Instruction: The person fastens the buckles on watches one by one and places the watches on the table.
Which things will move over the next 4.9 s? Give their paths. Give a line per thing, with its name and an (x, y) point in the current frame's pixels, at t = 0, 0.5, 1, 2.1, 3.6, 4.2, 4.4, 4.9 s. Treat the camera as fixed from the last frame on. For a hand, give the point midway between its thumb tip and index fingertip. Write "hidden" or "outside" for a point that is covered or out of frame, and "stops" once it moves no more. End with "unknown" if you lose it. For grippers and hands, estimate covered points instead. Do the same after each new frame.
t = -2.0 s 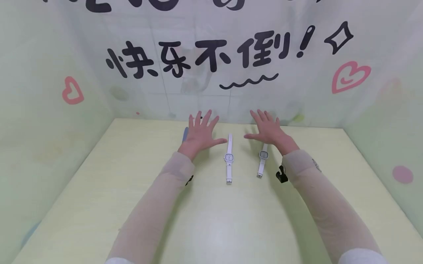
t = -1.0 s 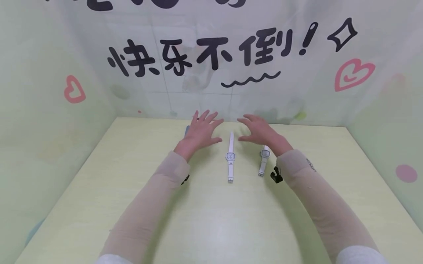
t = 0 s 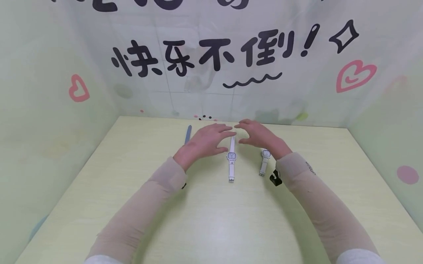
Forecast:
white wristwatch: (232, 156) (232, 156) (232, 156) (232, 155) (237, 153) (236, 142) (234, 139) (233, 135)
left hand: (225, 142) (226, 156) (226, 167) (225, 174) (225, 169) (222, 151) (219, 145) (213, 137)

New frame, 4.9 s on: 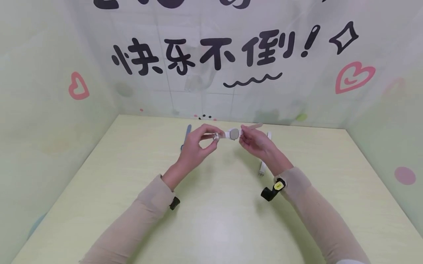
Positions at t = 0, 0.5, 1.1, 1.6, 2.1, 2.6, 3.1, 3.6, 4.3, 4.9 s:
white wristwatch: (234, 134) (228, 136) (226, 140) (224, 144) (226, 147) (228, 149) stops
left hand: (213, 136) (210, 136) (206, 132) (210, 129) (214, 131) (212, 131) (213, 132) (212, 132) (212, 132) (215, 134)
right hand: (236, 127) (236, 130) (236, 130) (232, 132) (231, 133) (231, 135) (229, 138) (227, 141) (224, 144) (224, 147)

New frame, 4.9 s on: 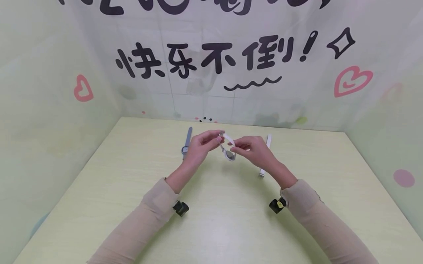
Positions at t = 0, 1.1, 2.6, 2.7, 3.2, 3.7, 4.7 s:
left hand: (216, 135) (220, 141) (223, 141) (224, 141) (224, 143) (223, 145) (220, 148)
right hand: (225, 148) (225, 149) (224, 138) (225, 138) (225, 138) (226, 137) (229, 134)

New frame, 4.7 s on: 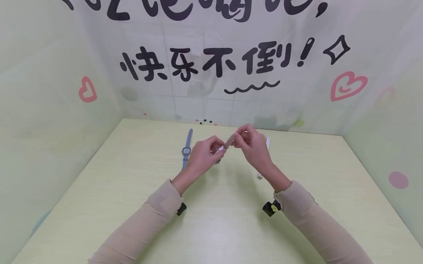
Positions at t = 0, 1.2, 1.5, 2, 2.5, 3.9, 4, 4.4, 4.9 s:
right hand: (229, 135) (232, 138) (231, 139) (229, 140) (227, 140) (222, 148) stops

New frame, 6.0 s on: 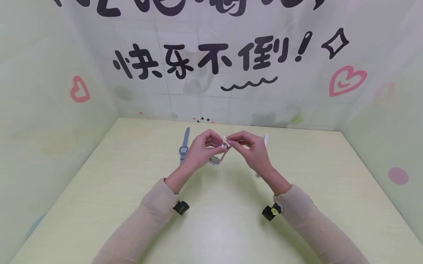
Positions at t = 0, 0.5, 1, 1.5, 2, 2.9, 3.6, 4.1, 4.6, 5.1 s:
left hand: (218, 145) (217, 144) (217, 145) (218, 146) (222, 147) (222, 149) (220, 146) (219, 150) (216, 152) (210, 153)
right hand: (222, 140) (224, 144) (222, 146) (223, 149) (224, 148) (223, 150) (225, 147) (223, 148) (216, 152) (212, 153)

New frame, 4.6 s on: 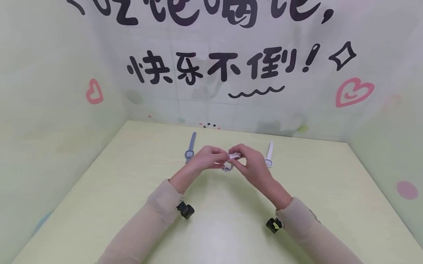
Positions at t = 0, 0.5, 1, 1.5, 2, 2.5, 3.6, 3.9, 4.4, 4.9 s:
white wristwatch: (230, 163) (224, 161) (224, 160) (230, 157) (229, 158) (229, 159) (230, 154) (229, 154) (225, 156) (218, 163)
left hand: (222, 157) (217, 157) (215, 153) (221, 155) (221, 153) (224, 153) (220, 147) (219, 148) (215, 153) (209, 161)
right hand: (223, 156) (219, 157) (222, 155) (230, 152) (229, 153) (228, 153) (229, 154) (228, 152) (224, 152) (214, 159)

